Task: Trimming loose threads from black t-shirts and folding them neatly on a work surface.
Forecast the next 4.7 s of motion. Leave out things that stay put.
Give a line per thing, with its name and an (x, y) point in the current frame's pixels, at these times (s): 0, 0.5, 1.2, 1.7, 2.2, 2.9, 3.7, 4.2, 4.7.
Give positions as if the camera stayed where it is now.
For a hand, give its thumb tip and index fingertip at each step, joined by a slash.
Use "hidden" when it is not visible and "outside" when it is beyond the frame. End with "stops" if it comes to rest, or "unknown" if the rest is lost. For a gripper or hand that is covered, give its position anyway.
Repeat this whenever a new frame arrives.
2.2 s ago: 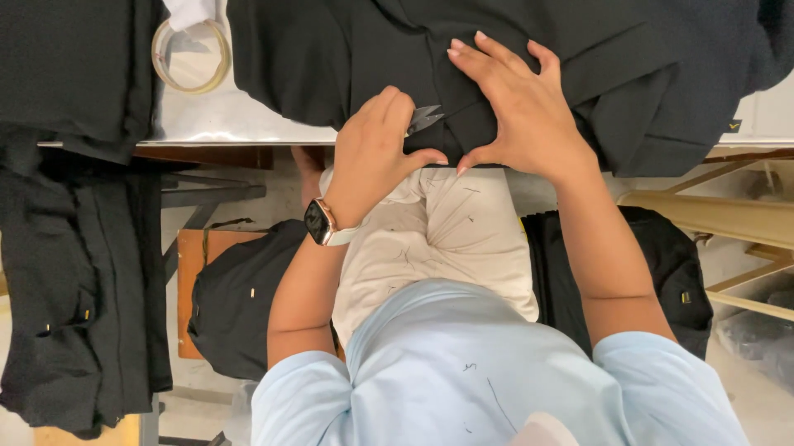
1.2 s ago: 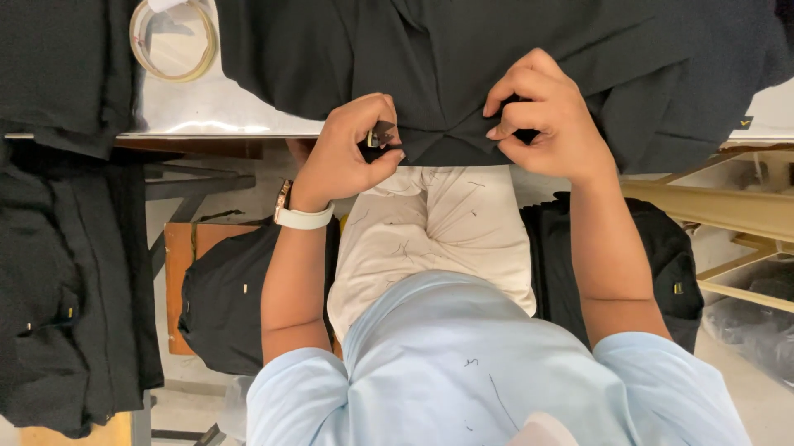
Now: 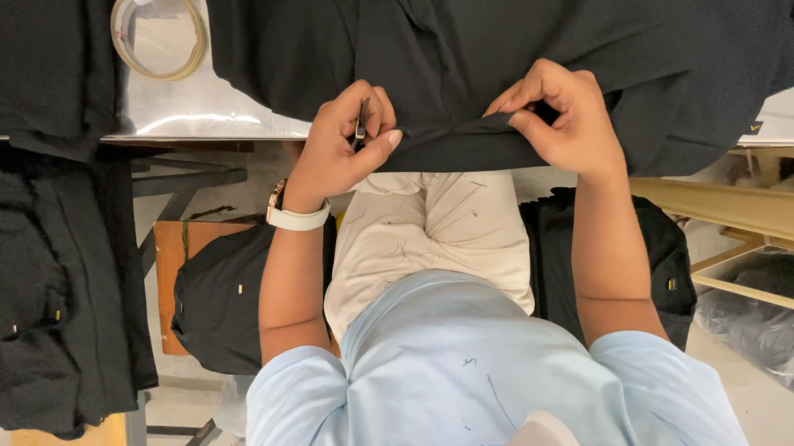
thread snips: (361, 121) (366, 127) (422, 166) (431, 215) (250, 140) (231, 88) (261, 17) (262, 19) (568, 113)
black t-shirt: (484, 68) (484, 69) (512, 63) (536, 85) (500, 78) (522, 85) (511, 57) (516, 62) (540, 42)
left hand: (398, 131)/(367, 133) (401, 135)/(369, 134) (458, 150)/(456, 145) (466, 189)/(473, 189) (267, 126)/(257, 119) (284, 50)/(233, 91) (283, 9)/(261, 32) (282, 10)/(263, 33) (567, 128)/(559, 83)
right hand: (508, 106)/(514, 109) (496, 123)/(502, 126) (478, 150)/(480, 144) (496, 182)/(493, 180) (560, 184)/(601, 169) (769, 118)/(752, 118) (729, 155)/(731, 150) (776, 159)/(748, 165) (623, 175)/(597, 180)

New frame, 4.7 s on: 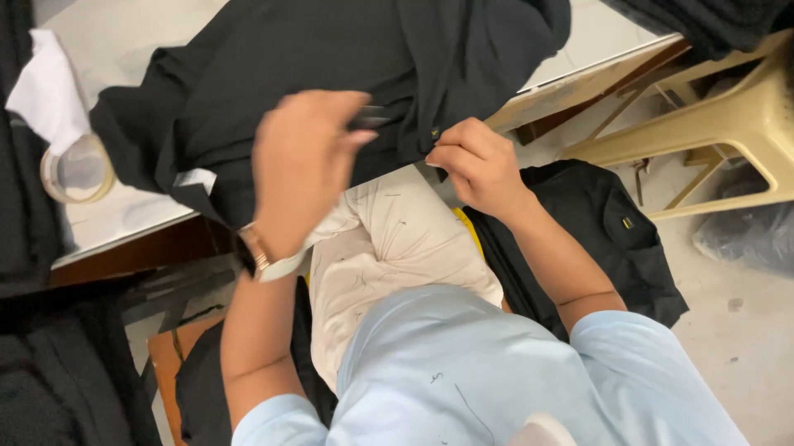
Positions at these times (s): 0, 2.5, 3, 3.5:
black t-shirt: (335, 81) hidden hidden (332, 15)

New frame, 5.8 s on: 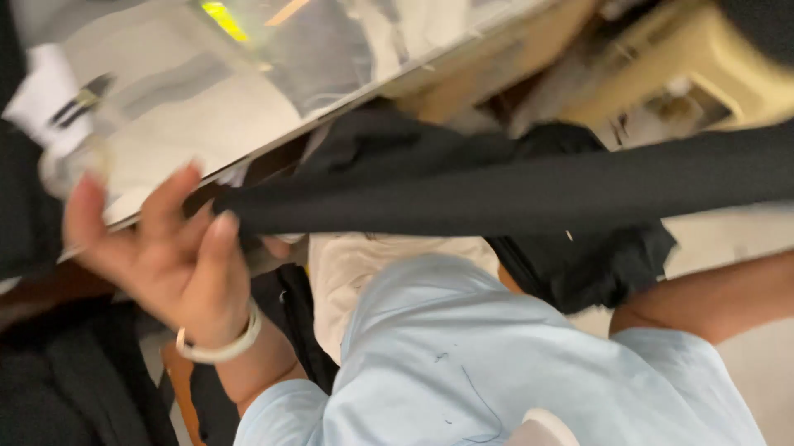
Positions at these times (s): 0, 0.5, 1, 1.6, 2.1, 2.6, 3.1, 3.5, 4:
black t-shirt: (484, 192) outside outside outside stops
black t-shirt: (292, 316) (292, 316) (292, 316) (292, 316) outside outside (147, 444) outside hidden

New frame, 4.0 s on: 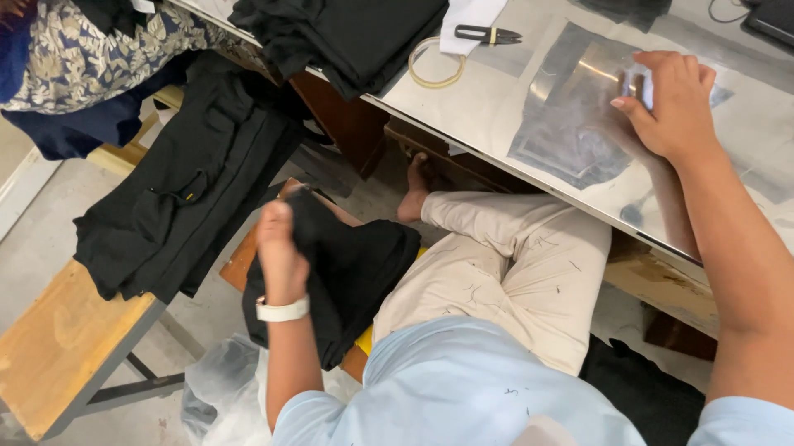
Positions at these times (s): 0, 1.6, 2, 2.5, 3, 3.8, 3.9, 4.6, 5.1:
black t-shirt: (333, 275) (674, 6) (785, 117) outside (733, 98) (737, 135) (733, 136) (722, 155) (650, 167)
left hand: (289, 209)/(292, 212) outside (506, 126)/(514, 112) (538, 163)/(551, 160) (603, 88)/(611, 85) (601, 105)/(597, 91) (600, 103)/(596, 89) (598, 111)/(593, 92) (455, 22)/(472, 15)
right hand: (614, 102)/(635, 60) outside outside (785, 190)/outside outside outside outside outside (771, 105)/(778, 105)

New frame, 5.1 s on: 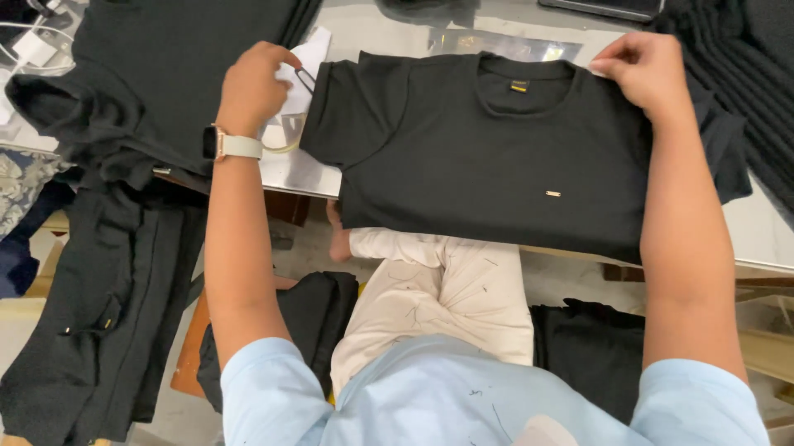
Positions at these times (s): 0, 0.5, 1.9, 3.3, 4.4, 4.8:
thread snips: (304, 79) (301, 24) (555, 75) (545, 80) (545, 108) (542, 92)
left hand: (283, 79)/(297, 68) (271, 48)/(288, 21) (568, 74)/(550, 69) (567, 86)/(566, 81) (549, 110)/(552, 103) (562, 96)/(547, 81)
right hand: (592, 63)/(598, 61) (586, 88)/(598, 75) (570, 108)/(586, 98) (573, 109)/(582, 107) (564, 120)/(573, 117) (566, 121)/(575, 117)

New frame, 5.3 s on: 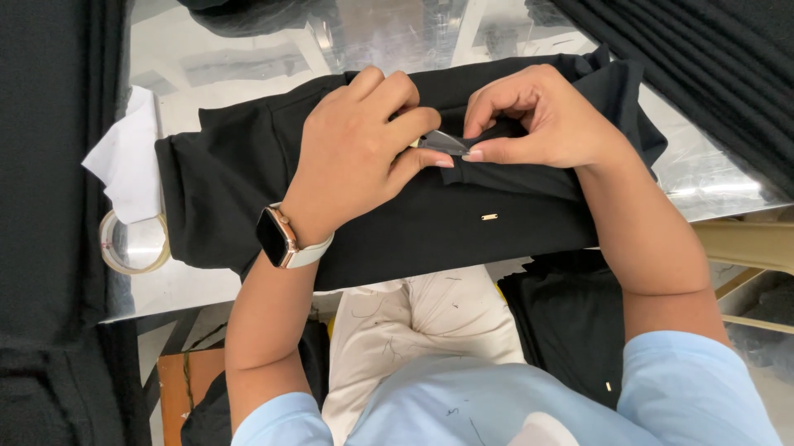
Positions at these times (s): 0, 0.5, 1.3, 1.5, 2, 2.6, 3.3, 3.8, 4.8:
thread snips: (437, 142) (432, 139) (265, 31) (293, 37) (365, 38) (385, 65) (391, 61) (392, 62) (376, 21)
black t-shirt: (424, 208) (425, 208) (427, 184) (426, 187) (420, 183) stops
left hand: (455, 157)/(425, 129) (452, 154)/(435, 116) (299, 34)/(290, 21) (317, 39)/(303, 44) (366, 58)/(369, 30) (382, 73)/(367, 70) (386, 65)/(369, 67) (391, 67)/(371, 68) (371, 44)/(359, 43)
right hand: (465, 155)/(473, 148) (464, 157)/(473, 150) (498, 36)/(503, 15) (458, 66)/(449, 66) (417, 66)/(415, 72) (423, 32)/(426, 42) stops

